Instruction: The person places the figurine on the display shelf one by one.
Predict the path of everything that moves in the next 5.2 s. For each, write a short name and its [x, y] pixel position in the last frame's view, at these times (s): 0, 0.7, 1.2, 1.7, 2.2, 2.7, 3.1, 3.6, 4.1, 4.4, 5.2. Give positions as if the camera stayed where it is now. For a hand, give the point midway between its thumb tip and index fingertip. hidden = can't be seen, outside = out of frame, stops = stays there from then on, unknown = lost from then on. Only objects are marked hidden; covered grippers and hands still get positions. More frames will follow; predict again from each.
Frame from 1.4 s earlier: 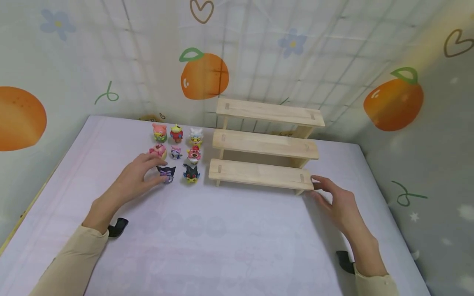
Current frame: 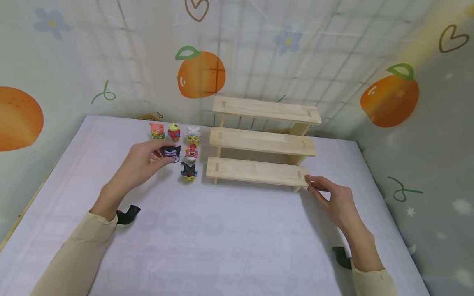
black and purple Kuromi figurine: [170, 153] [210, 139] [219, 135] [231, 136] [251, 138] [265, 140] [277, 140] [294, 140] [306, 140] stops
left hand: [193, 154] [230, 139] [238, 137] [247, 138] [263, 140] [277, 142] [288, 143] [302, 142] [314, 141] [314, 142] [304, 143]

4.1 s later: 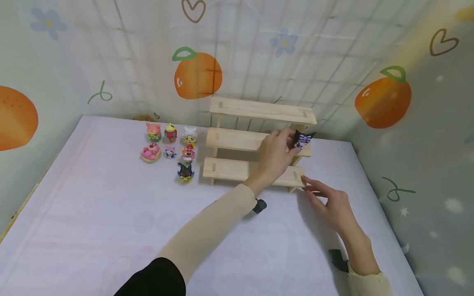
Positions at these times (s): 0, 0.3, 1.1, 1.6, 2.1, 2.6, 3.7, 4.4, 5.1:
left hand: [309, 142] [309, 142] [300, 143] [282, 144] [255, 139] [229, 137] [157, 130] [174, 147] [166, 147]
right hand: [317, 184] [317, 184] [317, 184] [315, 181] [314, 176] stops

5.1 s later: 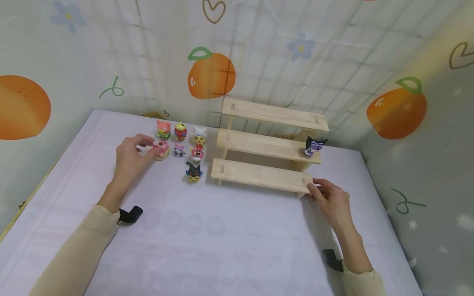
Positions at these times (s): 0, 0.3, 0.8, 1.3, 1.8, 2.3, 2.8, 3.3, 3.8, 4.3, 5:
pink bear figurine on a tan base: [161, 150] [160, 149] [159, 148] [158, 148] [157, 148] [158, 144] [174, 140] [206, 140] [227, 142] [232, 142] [251, 143]
left hand: [175, 145] [179, 147] [181, 148] [180, 148] [179, 148] [179, 144] [194, 141] [225, 142] [244, 144] [250, 147] [265, 147]

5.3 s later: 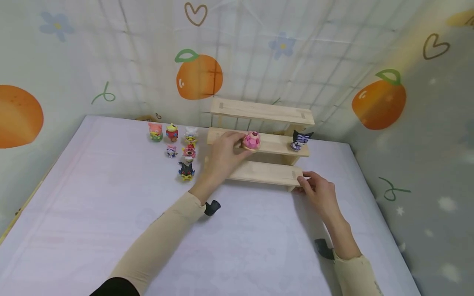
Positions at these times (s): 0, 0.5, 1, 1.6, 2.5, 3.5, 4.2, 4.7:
pink bear figurine on a tan base: [251, 141] [265, 141] [268, 140] stops
left hand: [265, 143] [277, 144] [281, 143] [279, 143] [260, 136] [172, 112] [167, 124] [171, 127]

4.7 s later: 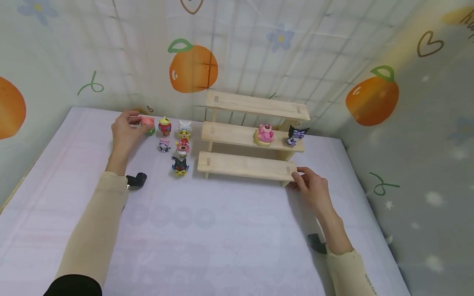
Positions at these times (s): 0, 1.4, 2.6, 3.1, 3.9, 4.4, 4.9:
pink-hooded figurine with green body: [147, 125] [154, 113] [203, 126] [212, 126] [240, 127] stops
left hand: [164, 121] [174, 111] [221, 125] [230, 127] [256, 129] [257, 129] [252, 123]

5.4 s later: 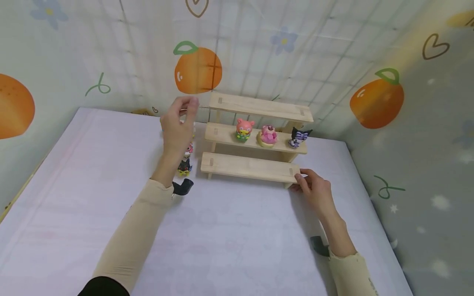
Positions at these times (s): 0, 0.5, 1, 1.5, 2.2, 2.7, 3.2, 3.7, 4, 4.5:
green alien figurine in red outfit: [169, 127] [169, 127] [169, 127] [168, 125] [167, 123] [167, 112] [192, 116] [205, 123] [209, 124] [216, 124]
left hand: [214, 103] [182, 104] [185, 117] [186, 123] [186, 122] [188, 108] [212, 114] [225, 121] [228, 127] [232, 130]

